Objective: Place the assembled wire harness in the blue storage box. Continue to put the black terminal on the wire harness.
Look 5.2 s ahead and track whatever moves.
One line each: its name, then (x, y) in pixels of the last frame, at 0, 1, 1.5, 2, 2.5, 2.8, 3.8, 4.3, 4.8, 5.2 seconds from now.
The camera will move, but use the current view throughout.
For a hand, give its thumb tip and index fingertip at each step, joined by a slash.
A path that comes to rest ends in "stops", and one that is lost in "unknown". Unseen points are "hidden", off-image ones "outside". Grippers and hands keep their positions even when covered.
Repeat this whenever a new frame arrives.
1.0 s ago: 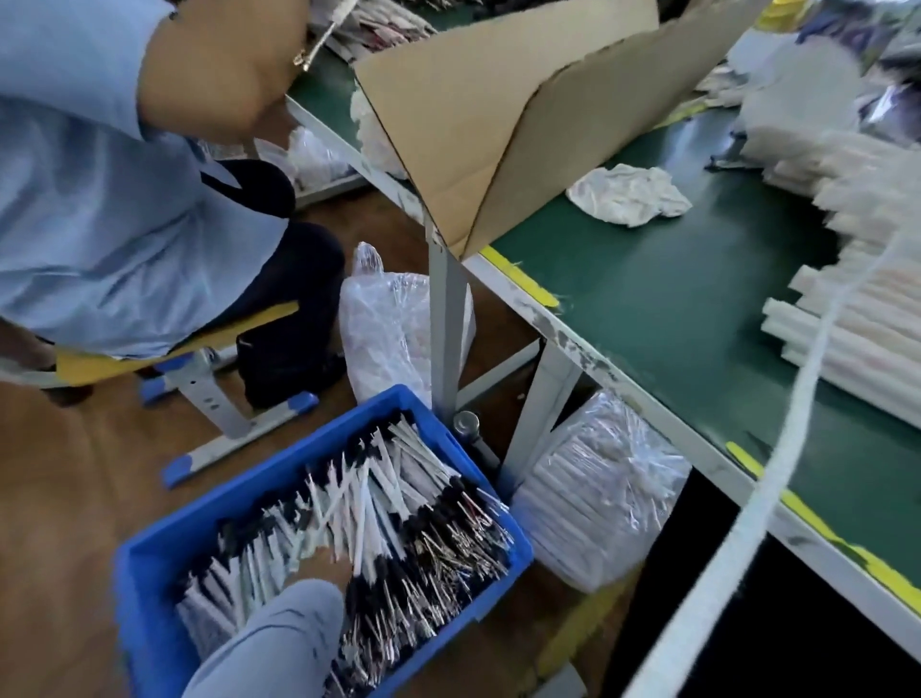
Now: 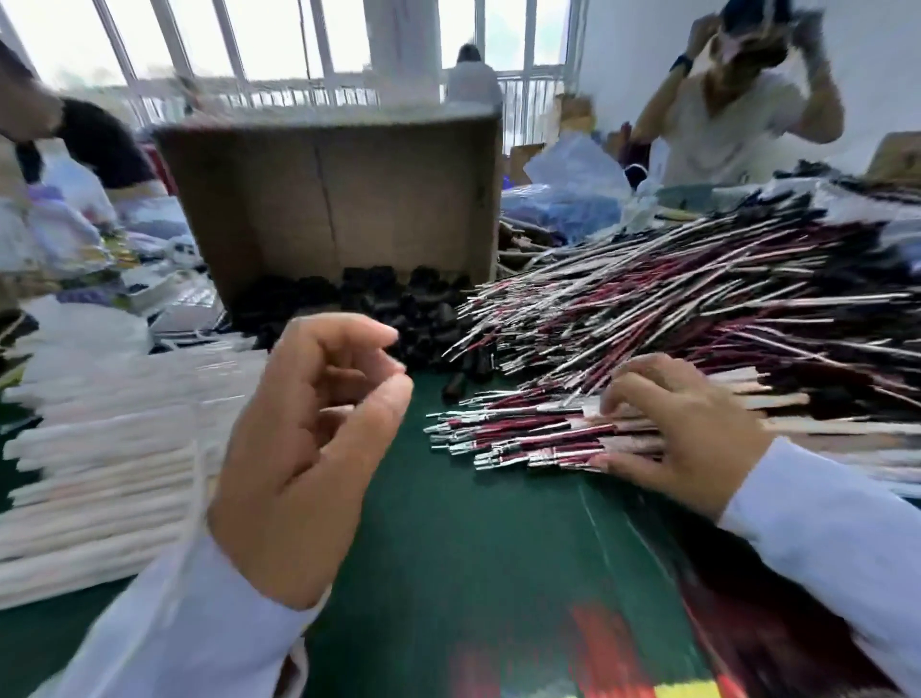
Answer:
bunch of white-sleeved wire harnesses: (734, 422) (785, 479) (744, 487) (713, 458) stops
white-sleeved wire harness: hidden hidden hidden hidden (753, 416) (710, 466) (694, 484) (706, 497) (708, 502) (679, 555)
black cylindrical terminal: hidden hidden hidden (451, 358) (451, 412) (467, 449) (440, 449) (446, 442) (454, 451) (496, 522)
left hand: (406, 382)/(404, 335) (583, 536)/(564, 456) (473, 391)/(471, 379) (456, 363)/(463, 337) (448, 418)/(472, 394) (467, 455)/(482, 428) (455, 470)/(470, 425) (432, 458)/(459, 430) (465, 466)/(461, 446) (537, 547)/(516, 526)
right hand: (592, 473)/(598, 419) (609, 557)/(635, 459) (599, 518)/(635, 474) (567, 468)/(562, 451) (541, 418)/(535, 430) (502, 475)/(483, 472) (515, 443)/(491, 432) (513, 441)/(493, 433) (506, 459)/(486, 452) (460, 573)/(441, 466)

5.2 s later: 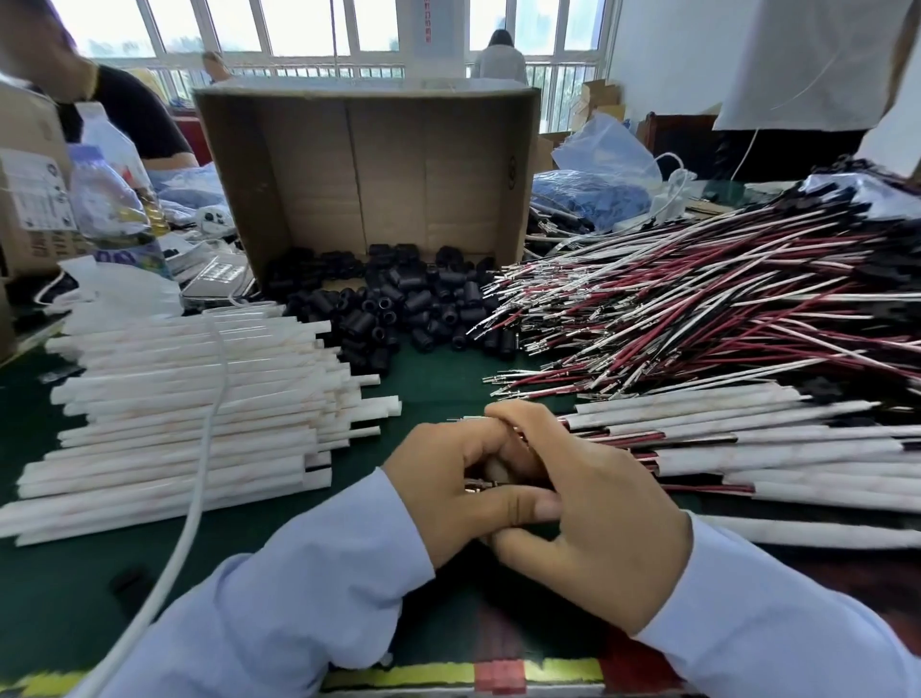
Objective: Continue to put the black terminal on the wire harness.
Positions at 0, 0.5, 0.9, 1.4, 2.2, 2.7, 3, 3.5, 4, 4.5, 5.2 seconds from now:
white-sleeved wire harness: (705, 528) (670, 575) (658, 572) stops
black cylindrical terminal: (527, 485) (573, 573) stops
white-sleeved wire harness: hidden hidden (764, 444) (719, 387) (681, 426) (705, 402) (717, 414) (731, 424) (706, 464) (649, 539) (649, 539)
black cylindrical terminal: hidden hidden hidden hidden (496, 384) (521, 379) (512, 367) (511, 381) (537, 453) (568, 540) (568, 540)
black cylindrical terminal: hidden hidden hidden hidden (464, 403) (467, 419) (459, 409) (450, 423) (440, 438) (430, 454) (469, 421)
left hand: (565, 512)/(542, 493) (537, 554)/(483, 553) (490, 372)/(479, 394) (518, 344)/(501, 326) (487, 373)/(502, 382) (507, 364)/(542, 374) (496, 353)/(529, 368) (506, 369)/(523, 379) (546, 454)/(494, 459) (507, 490)/(487, 474) (487, 396)/(491, 420)
right hand: (489, 531)/(473, 430) (586, 441)/(593, 427) (574, 430)/(597, 424) (577, 325)/(599, 391) (554, 400)/(543, 420) (570, 374)/(537, 362) (570, 362)/(536, 364) (539, 379)/(544, 406) (474, 486)/(504, 457) (571, 451)/(574, 413) (584, 343)/(580, 384)

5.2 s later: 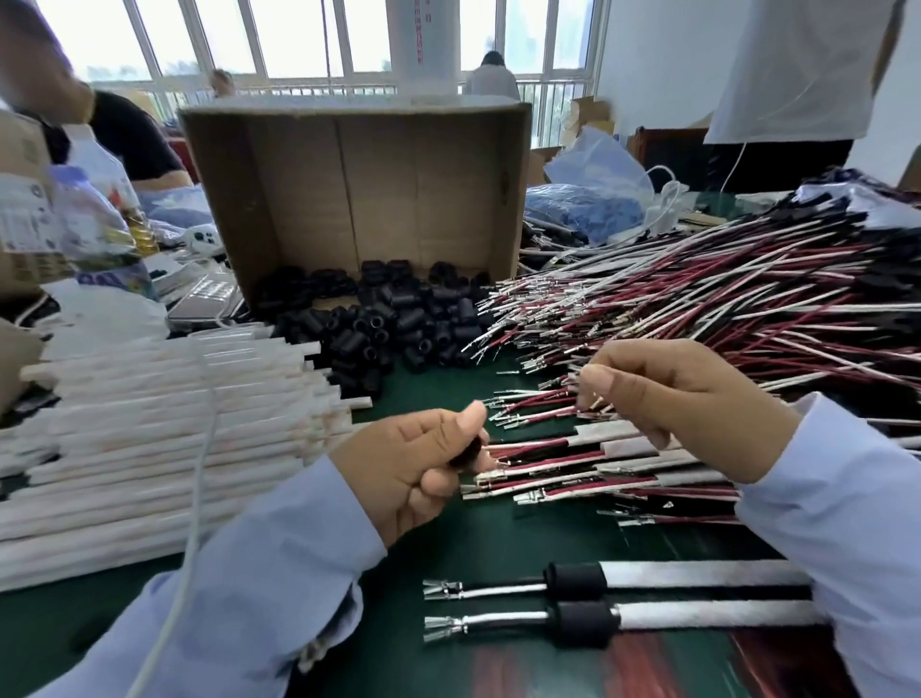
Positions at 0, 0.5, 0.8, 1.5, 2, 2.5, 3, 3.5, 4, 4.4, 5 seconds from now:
white-sleeved wire harness: (734, 425) (679, 469) (698, 458) (702, 461) (707, 445) (680, 462) (703, 468) (691, 537) (672, 547) (657, 545) (657, 545)
black cylindrical terminal: (465, 452) (454, 452) (447, 452) (430, 452) (445, 399) (459, 404) (466, 412) (521, 487) (567, 549) stops
left hand: (484, 426)/(488, 448) (508, 381)/(509, 447) (485, 403)/(464, 472) (499, 465)/(473, 451) (463, 416)/(474, 391) (440, 406)/(468, 401) (475, 408)/(464, 403) (562, 521)/(548, 494) (525, 576)/(481, 553) (474, 373)/(477, 366) (476, 374)/(456, 337)
right hand: (585, 366)/(582, 408) (515, 459)/(490, 436) (497, 471)/(486, 427) (523, 419)/(519, 430) (536, 413)/(499, 387) (523, 419)/(493, 393) (537, 421)/(502, 398) (484, 570)/(454, 409) (563, 428)/(575, 445) (523, 432)/(526, 423) (515, 430)/(518, 422)

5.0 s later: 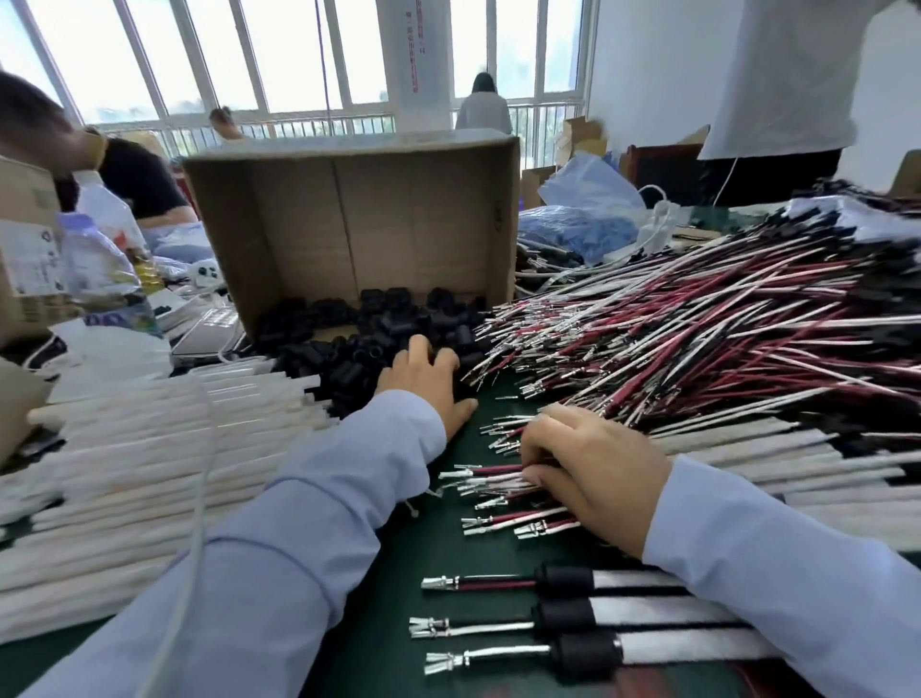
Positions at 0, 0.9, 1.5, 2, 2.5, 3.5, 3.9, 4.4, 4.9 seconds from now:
white-sleeved wire harness: hidden (753, 460) (723, 465) (732, 489) (739, 500) (764, 542) (724, 545) (696, 577) (694, 608)
black cylindrical terminal: hidden (488, 444) (460, 430) (465, 459) (478, 464) (549, 515) (605, 532) (596, 585) (597, 610)
black cylindrical terminal: hidden (464, 483) (429, 458) (422, 471) (427, 473) (448, 508) (433, 532) hidden hidden
left hand: (475, 399)/(454, 363) (469, 453)/(472, 437) (447, 407)/(480, 443) (508, 482)/(486, 475) (511, 492)/(509, 470) (548, 538)/(546, 496) (534, 535)/(501, 552) (532, 602)/(506, 574) (468, 531)/(466, 513)
right hand: (513, 458)/(516, 449) (592, 462)/(571, 471) (556, 430)/(519, 403) (554, 457)/(519, 439) (540, 452)/(516, 458) (528, 562)/(505, 457) (545, 573)/(561, 544) (636, 536)/(644, 521) (683, 528)/(692, 527)

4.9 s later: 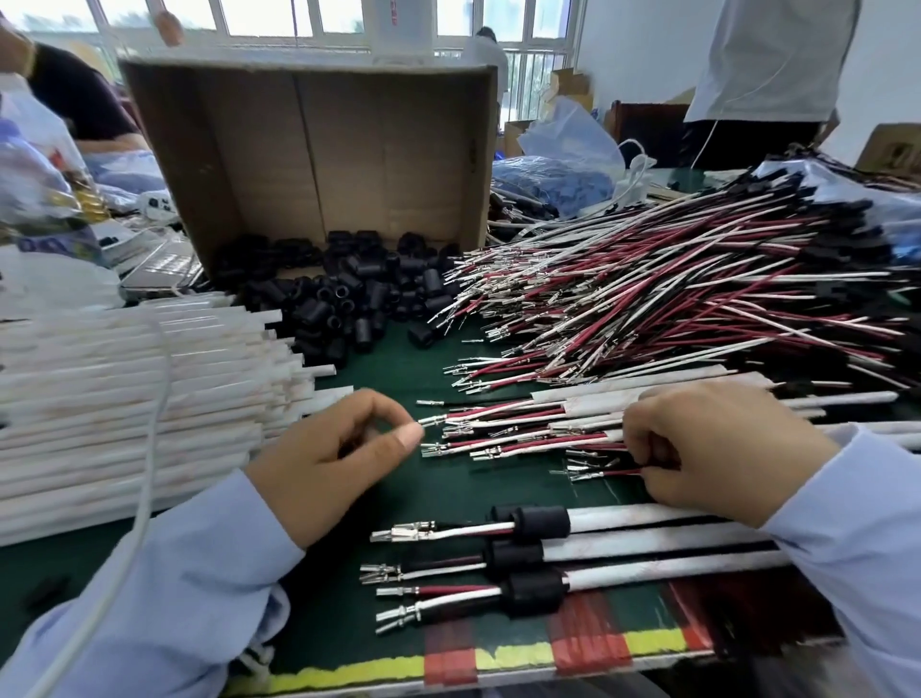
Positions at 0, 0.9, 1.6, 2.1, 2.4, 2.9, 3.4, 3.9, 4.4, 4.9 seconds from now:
white-sleeved wire harness: (734, 463) (689, 436) (684, 452) (677, 478) (663, 484) (655, 476) (618, 489) stops
black cylindrical terminal: hidden (435, 415) (432, 418) (467, 433) (492, 455) (558, 464) (526, 489) stops
white-sleeved wire harness: hidden hidden hidden hidden hidden hidden hidden (686, 423) (723, 369) (717, 417)
left hand: (424, 450)/(424, 438) (424, 441)/(443, 402) (445, 432)/(447, 406) (489, 442)/(478, 419) (518, 478)/(513, 443) (463, 443)/(415, 504) (463, 471)/(451, 466) (456, 423)/(448, 429) (429, 348)/(407, 323) (423, 358)/(441, 355)
right hand: (627, 457)/(634, 454) (506, 391)/(481, 389) (490, 412)/(488, 435) (458, 489)/(461, 411) (464, 507)/(451, 427) (492, 495)/(515, 479) (571, 462)/(580, 439) (570, 457)/(577, 435) (539, 368)/(551, 380) (551, 374)/(556, 394)

